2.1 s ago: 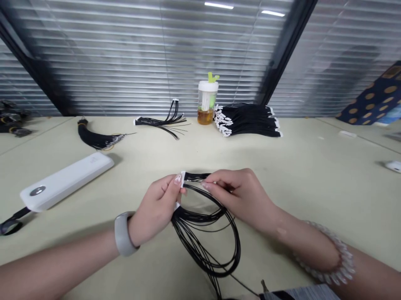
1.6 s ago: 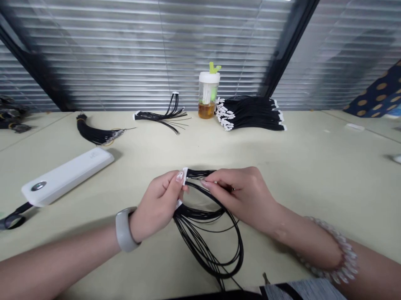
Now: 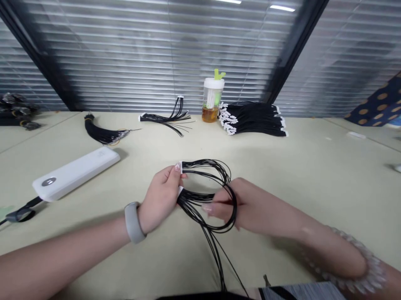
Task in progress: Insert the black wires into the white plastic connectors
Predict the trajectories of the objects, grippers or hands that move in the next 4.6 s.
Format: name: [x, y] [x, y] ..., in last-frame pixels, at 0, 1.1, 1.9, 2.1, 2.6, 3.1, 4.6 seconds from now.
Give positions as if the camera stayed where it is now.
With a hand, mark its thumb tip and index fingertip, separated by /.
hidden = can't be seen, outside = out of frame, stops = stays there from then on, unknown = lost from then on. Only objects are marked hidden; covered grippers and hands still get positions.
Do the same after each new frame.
black wire harness with white connectors: [207, 197] [213, 206] [213, 217] [212, 216] [213, 219] [213, 221] [203, 191]
left hand: [183, 164]/[185, 181] [188, 169]/[187, 189] [193, 185]/[189, 205] [194, 184]/[189, 205] [193, 185]/[191, 204] [196, 186]/[191, 206] [176, 163]/[180, 178]
right hand: [205, 209]/[231, 223] [261, 143]/[258, 118] [206, 187]/[212, 201] [207, 190]/[211, 202] [208, 189]/[209, 201] [206, 190]/[209, 204] [195, 203]/[200, 218]

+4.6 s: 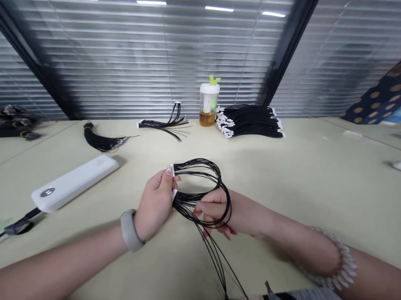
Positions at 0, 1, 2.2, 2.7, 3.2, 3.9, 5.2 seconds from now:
black wire harness with white connectors: [202, 196] [204, 195] [211, 222] [211, 223] [214, 231] [212, 229] [205, 199]
left hand: [174, 169]/[179, 184] [179, 171]/[182, 187] [186, 178]/[185, 198] [187, 178]/[186, 199] [196, 186]/[193, 207] [196, 186]/[190, 206] [182, 170]/[184, 187]
right hand: [194, 209]/[199, 224] [210, 219]/[212, 226] [211, 189]/[213, 198] [214, 187]/[212, 196] [205, 192]/[206, 199] [211, 197]/[203, 201] [205, 214]/[212, 231]

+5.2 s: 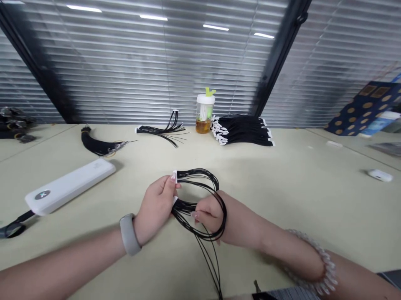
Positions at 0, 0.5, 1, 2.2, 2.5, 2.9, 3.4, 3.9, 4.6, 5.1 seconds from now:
black wire harness with white connectors: [199, 203] [203, 211] [207, 224] [208, 230] [207, 230] [199, 210] [197, 198] [199, 199] [196, 197] [200, 216]
left hand: [178, 174]/[180, 191] [180, 178]/[181, 195] [184, 189]/[184, 207] [188, 194]/[184, 215] [189, 194]/[184, 214] [177, 176]/[178, 194] [174, 172]/[177, 188] [175, 174]/[178, 191] [174, 172]/[177, 187] [179, 178]/[179, 198]
right hand: [200, 217]/[206, 233] [245, 152]/[237, 137] [201, 194]/[206, 206] [202, 198]/[211, 211] [200, 198]/[205, 211] [201, 192]/[210, 188] [192, 218]/[203, 235] [192, 218]/[207, 224] [238, 166]/[232, 148] [201, 186]/[204, 193]

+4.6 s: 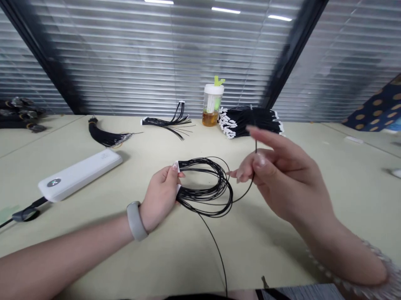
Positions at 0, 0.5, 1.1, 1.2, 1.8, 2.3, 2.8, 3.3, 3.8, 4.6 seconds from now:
black wire harness with white connectors: [204, 191] [208, 210] [210, 215] [209, 215] [210, 217] [209, 220] [197, 184] [193, 178] [196, 178] [196, 183]
left hand: [181, 165]/[183, 180] [186, 171]/[186, 191] [187, 175]/[187, 193] [188, 175]/[187, 194] [188, 179]/[188, 199] [191, 180]/[188, 200] [175, 160]/[178, 173] [170, 156]/[175, 168] [172, 156]/[176, 170] [176, 160]/[178, 173]
right hand: [253, 160]/[247, 139] [209, 180]/[212, 187] [214, 186]/[216, 194] [215, 186]/[217, 195] [215, 191]/[214, 196] [209, 192]/[211, 195] [214, 232]/[226, 245] [213, 234]/[224, 244] [242, 166]/[233, 153] [221, 167]/[223, 153]

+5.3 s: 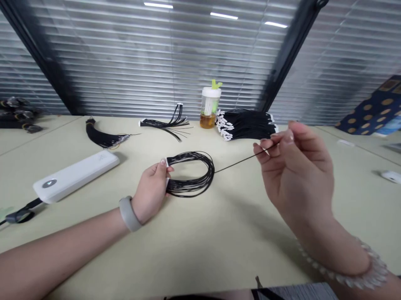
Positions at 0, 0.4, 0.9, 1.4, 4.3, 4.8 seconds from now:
black wire harness with white connectors: [191, 180] [203, 206] [206, 213] [207, 214] [262, 96] [246, 113]
left hand: [169, 159]/[173, 172] [179, 175]/[182, 192] [183, 186]/[182, 205] [184, 186]/[182, 205] [156, 189]/[157, 194] unknown
right hand: [276, 140]/[281, 123] [209, 180]/[207, 186] [207, 185]/[209, 196] [206, 186]/[211, 199] [296, 76]/[297, 77] [268, 99]/[271, 98]

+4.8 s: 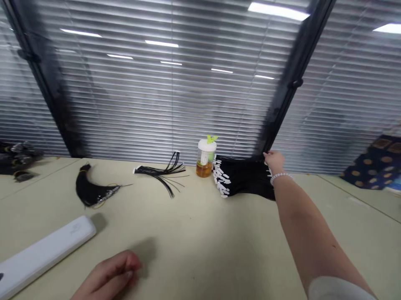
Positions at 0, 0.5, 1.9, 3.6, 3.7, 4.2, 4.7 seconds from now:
black wire harness with loose ends: [159, 172] [159, 172] [158, 179] [192, 250] [186, 254] [190, 258] [199, 258]
small black wire harness with white connectors: hidden hidden [168, 172] [163, 196] stops
right hand: [264, 151]/[267, 149] [274, 181]/[282, 170] outside unknown

